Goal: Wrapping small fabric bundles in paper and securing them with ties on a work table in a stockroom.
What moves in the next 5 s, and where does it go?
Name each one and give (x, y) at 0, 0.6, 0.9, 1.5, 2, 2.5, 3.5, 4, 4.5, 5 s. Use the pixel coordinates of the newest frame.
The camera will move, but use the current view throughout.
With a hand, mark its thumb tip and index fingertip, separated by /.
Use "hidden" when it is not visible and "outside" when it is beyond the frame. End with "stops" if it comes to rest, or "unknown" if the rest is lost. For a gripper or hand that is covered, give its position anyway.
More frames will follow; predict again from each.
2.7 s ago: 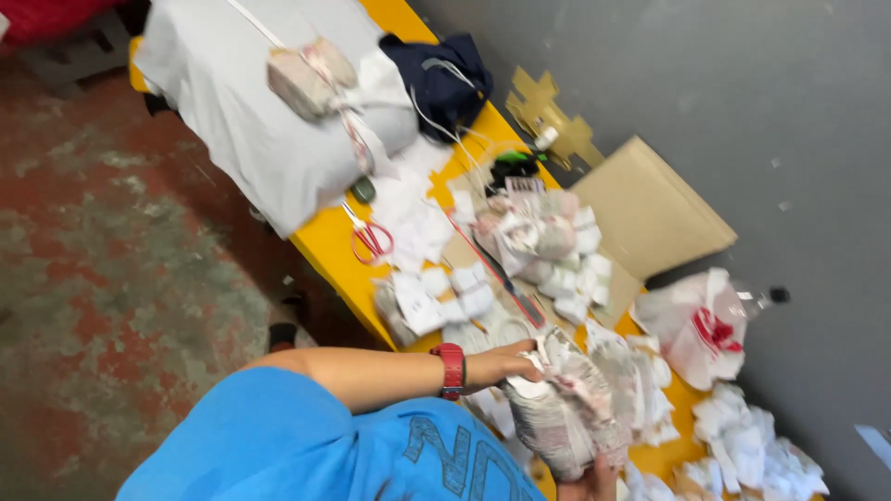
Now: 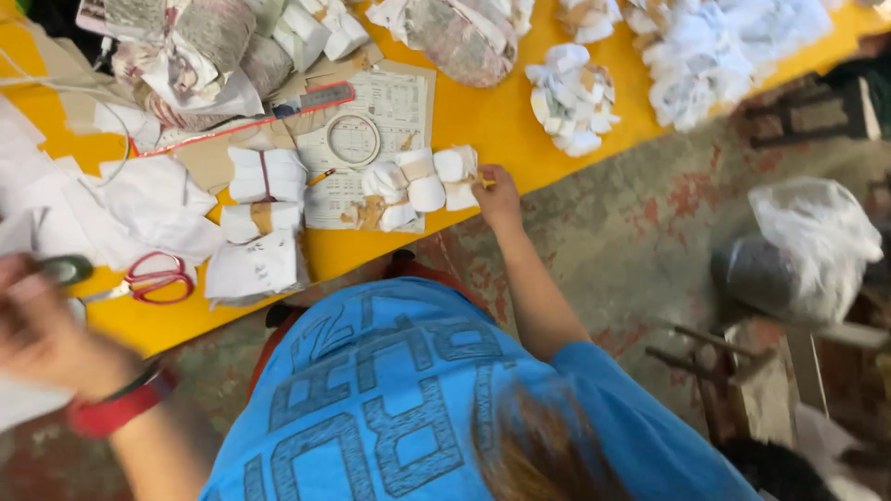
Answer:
small white bundle with tan tie: (457, 177) (462, 174) (482, 138) (487, 112) (488, 116) (498, 111) (509, 143) stops
white bundle with tan tie: (420, 180) (420, 180) (420, 180) (420, 180) (420, 180) (419, 179) (416, 179) (463, 153) (479, 173) (478, 178)
left hand: (97, 249)/(86, 247) (481, 192)/(443, 168) (500, 146)/(457, 123) (491, 111)/(457, 96) (482, 117)/(459, 96) (503, 111)/(475, 91) (422, 206)/(373, 179) (457, 173)/(416, 152) (486, 182)/(455, 144) (477, 184)/(452, 146)
right hand: (474, 187)/(480, 170) (474, 179)/(475, 160) (495, 151)/(500, 127) (499, 106)/(500, 74) (511, 115)/(493, 108) (516, 121)/(504, 108) (429, 200)/(412, 154) (499, 165)/(465, 138) (480, 176)/(474, 164) (476, 169)/(479, 178)

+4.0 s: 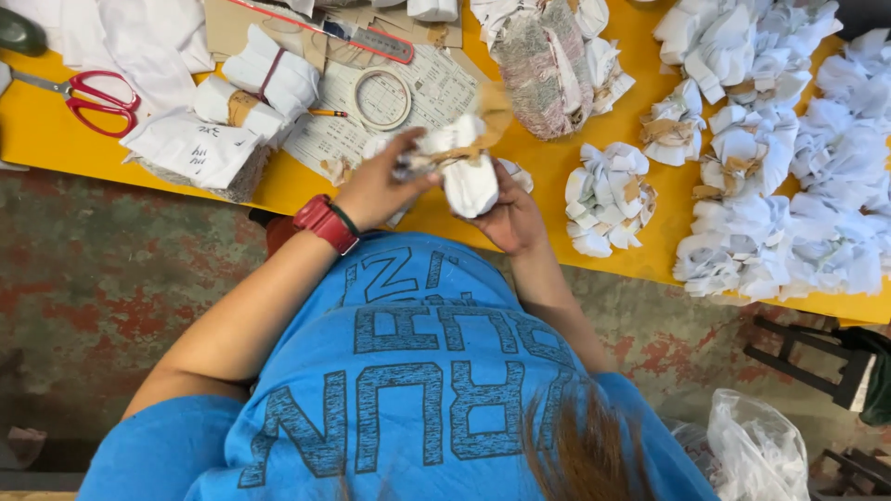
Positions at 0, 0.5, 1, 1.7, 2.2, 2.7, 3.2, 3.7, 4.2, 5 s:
white bundle with tan tie: (466, 167) (467, 194) (462, 197) (467, 170) hidden hidden hidden (458, 162) stops
white bundle with tan tie: (373, 152) (373, 152) (373, 152) (389, 163) (429, 149) (435, 176) (444, 177) (422, 182) stops
left hand: (442, 177)/(419, 134) (464, 204)/(460, 150) (453, 199)/(455, 150) (405, 171)/(362, 123) (441, 197)/(402, 118) (424, 188)/(416, 132) (431, 185)/(435, 126) (415, 182)/(407, 146) (374, 166)/(364, 141) (363, 114)/(367, 90)
right hand: (494, 202)/(480, 156) (468, 199)/(473, 187) (469, 191)/(469, 203) (464, 180)/(494, 147) (433, 169)/(454, 136) (446, 179)/(456, 145) (461, 177)/(470, 141) (443, 196)/(445, 164) (444, 56)/(442, 33) outside

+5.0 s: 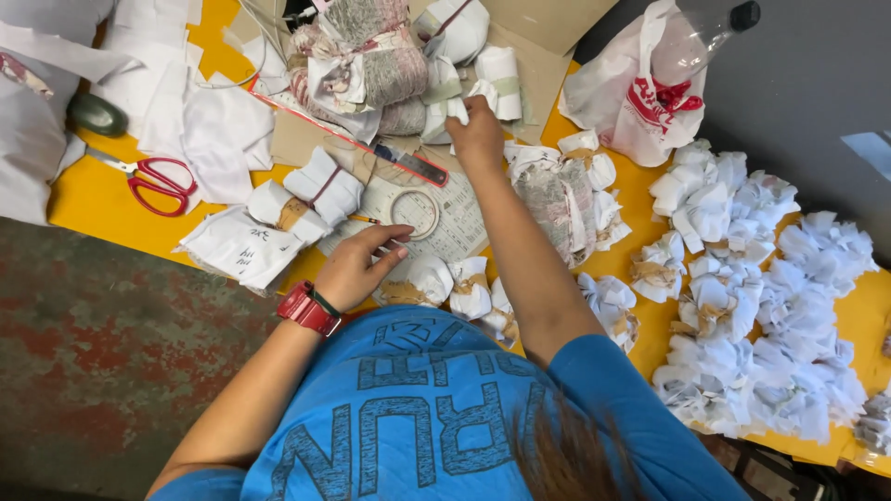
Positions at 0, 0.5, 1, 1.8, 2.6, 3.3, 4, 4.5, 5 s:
white bundle with pale green tie: (457, 114) (450, 190) (470, 230) (466, 243) (440, 174) (451, 139) stops
white bundle with tan tie: (477, 121) (477, 121) (477, 121) (477, 121) (489, 130) (508, 188) (491, 149) (501, 130) (501, 130)
white bundle with pale green tie: (500, 84) (500, 84) (500, 84) (500, 84) (500, 84) (500, 84) (500, 84) (504, 52) (483, 141)
left hand: (404, 249)/(410, 227) (461, 192)/(422, 153) (482, 230)/(449, 180) (464, 226)/(445, 187) (435, 157)/(408, 139) (494, 191)/(473, 152) (447, 205)/(430, 175) (406, 204)/(407, 188) (463, 162)/(448, 142)
right hand: (455, 117)/(466, 104) (470, 222)/(483, 198) (484, 228)/(493, 204) (471, 236)/(479, 212) (481, 142)/(499, 144) (498, 193)/(512, 173) (499, 132)/(503, 130) (497, 82)/(525, 39) (521, 166)/(499, 144)

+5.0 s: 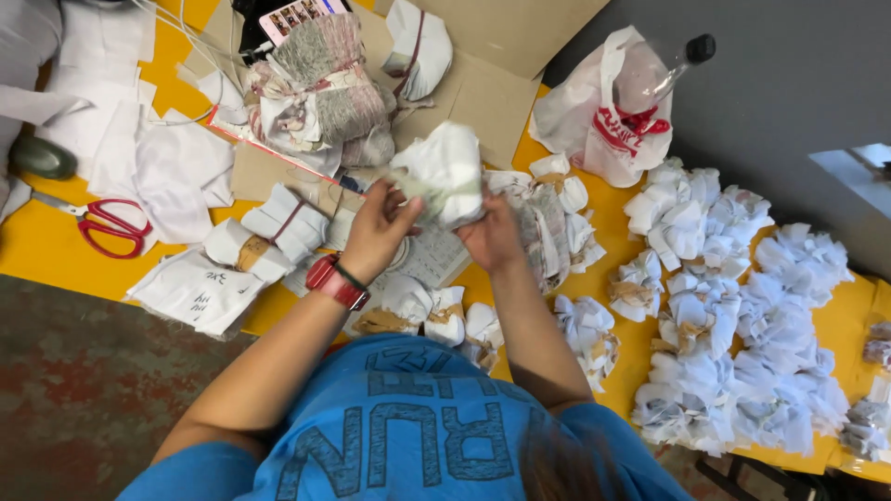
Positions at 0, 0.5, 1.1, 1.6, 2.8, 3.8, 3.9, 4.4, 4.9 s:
white bundle with pale green tie: (443, 174) (441, 223) (442, 235) (461, 178) (440, 185) stops
white bundle with maroon ribbon: (416, 49) (416, 49) (416, 49) (416, 49) (446, 145) (414, 273) (414, 276) (410, 275) (407, 283)
left hand: (420, 199)/(406, 176) (434, 228)/(412, 253) (435, 225)/(409, 238) (415, 243)/(401, 213) (398, 206)/(368, 153) (435, 297)/(415, 218) (431, 304)/(413, 222) (440, 311)/(413, 221) (426, 330)/(416, 220)
right hand: (482, 198)/(460, 175) (458, 221)/(460, 209) (450, 240)/(439, 233) (461, 180)/(485, 172) (443, 163)/(449, 138) (422, 276)/(425, 266) (423, 274)/(425, 266) (425, 275)/(435, 263) (430, 280)/(429, 270)

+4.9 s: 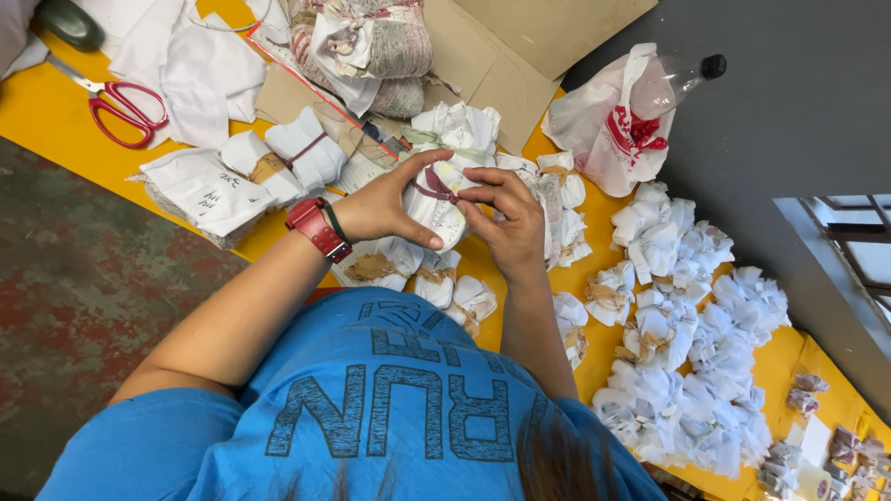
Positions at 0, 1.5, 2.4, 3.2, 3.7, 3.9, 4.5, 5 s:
white bundle with maroon ribbon: (437, 199) (502, 26) (456, 68) stops
grey-pink fabric bundle with white tie: (547, 212) (547, 212) (537, 215) (532, 195) (530, 196) (529, 195) (522, 198) (522, 208)
left hand: (447, 247)/(453, 147) (419, 215)/(410, 147) (430, 220)/(439, 193) (446, 243)/(458, 222) (441, 250)/(452, 229) (443, 252)/(454, 231) (428, 287)/(437, 258) (262, 249)/(259, 214)
right hand: (461, 199)/(463, 188) (478, 66)/(527, 23) (506, 244)/(542, 231) (515, 234)/(546, 213) (514, 236)/(547, 215) (514, 235)/(546, 215) (510, 237)/(547, 218) (509, 250)/(543, 233)

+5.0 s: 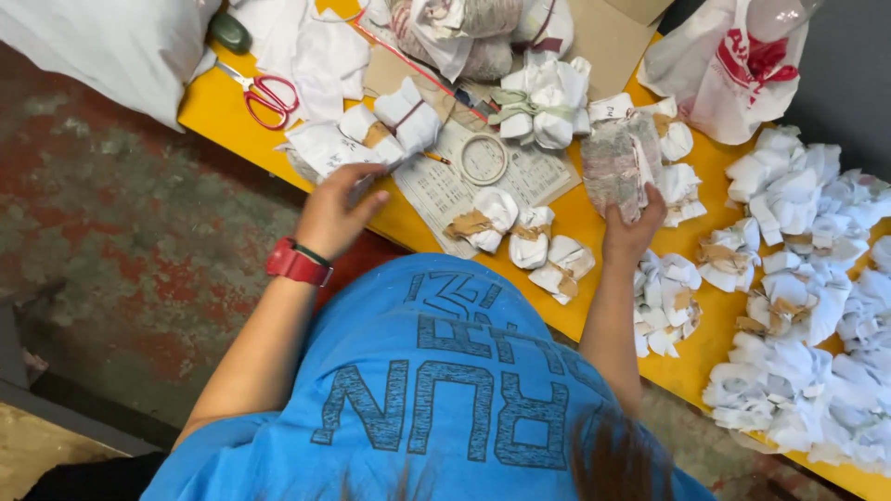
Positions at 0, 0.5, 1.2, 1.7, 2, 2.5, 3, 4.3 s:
white bundle with tan tie: (530, 237) (530, 237) (523, 231) (510, 226) (424, 189) (385, 173) (368, 157) (379, 141)
white bundle with tan tie: (486, 220) (486, 220) (486, 220) (486, 220) (486, 220) (489, 213) (517, 134) (420, 181)
left hand: (387, 198)/(383, 168) (291, 148)/(288, 119) (394, 177)/(409, 161) (416, 206)/(433, 163) (425, 206)/(425, 176) (376, 196)/(384, 157) (364, 174)/(368, 145) (373, 171)/(365, 135)
right hand: (609, 205)/(647, 184) (587, 206)/(588, 196) (508, 240)/(542, 242) (499, 237)/(525, 228) (443, 224)/(468, 195) (463, 206)/(497, 215) (487, 135)/(521, 129) (408, 190)/(427, 162)

